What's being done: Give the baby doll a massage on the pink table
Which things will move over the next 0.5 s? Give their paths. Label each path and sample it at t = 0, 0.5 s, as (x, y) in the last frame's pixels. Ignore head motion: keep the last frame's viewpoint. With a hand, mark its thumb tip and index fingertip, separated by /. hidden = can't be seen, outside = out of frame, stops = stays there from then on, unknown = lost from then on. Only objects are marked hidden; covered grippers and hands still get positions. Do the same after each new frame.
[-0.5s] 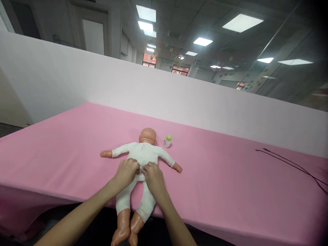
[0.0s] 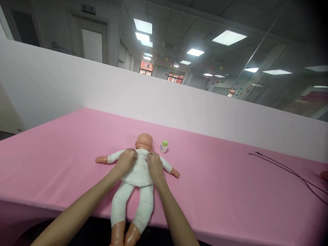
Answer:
left hand: (135, 158)/(136, 162) (134, 169)/(135, 172)
right hand: (148, 159)/(144, 160) (144, 168)/(141, 167)

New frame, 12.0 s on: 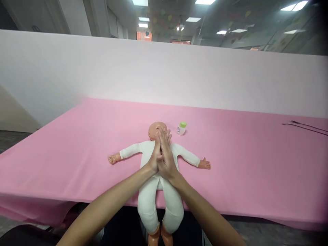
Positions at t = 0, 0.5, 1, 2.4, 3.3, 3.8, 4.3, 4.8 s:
left hand: (157, 136)/(167, 127) (156, 138)/(171, 132) (156, 122)/(158, 125) (154, 125)/(155, 124) (158, 137)/(155, 126) (157, 136)/(155, 127) (136, 150)/(130, 142) (139, 154)/(135, 145)
right hand: (158, 155)/(157, 128) (164, 142)/(164, 126) unknown

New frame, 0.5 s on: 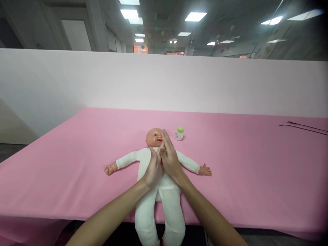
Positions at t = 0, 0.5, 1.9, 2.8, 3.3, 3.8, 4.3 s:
left hand: (152, 144)/(167, 137) (153, 128)/(155, 131) (151, 131)/(152, 131) (155, 144)/(152, 133) (154, 142)/(152, 133) (133, 158)/(127, 150) (136, 162)/(132, 152)

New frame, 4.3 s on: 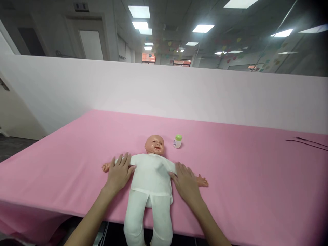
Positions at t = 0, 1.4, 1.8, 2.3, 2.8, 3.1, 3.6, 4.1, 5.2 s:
left hand: (133, 165)/(130, 156) (118, 155)/(115, 154) (144, 177)/(146, 173) (116, 162)/(114, 161) (141, 177)/(142, 173) (113, 163)/(111, 162) (141, 178)/(141, 174) (129, 169)/(127, 167) (147, 185)/(148, 182)
right hand: (171, 171)/(175, 164) (195, 162)/(194, 164) (167, 185)/(161, 180) (196, 165)/(194, 164) (167, 183)/(164, 176) (194, 167)/(194, 168) (168, 185)/(166, 178) (184, 174)/(184, 169) (163, 190)/(161, 184)

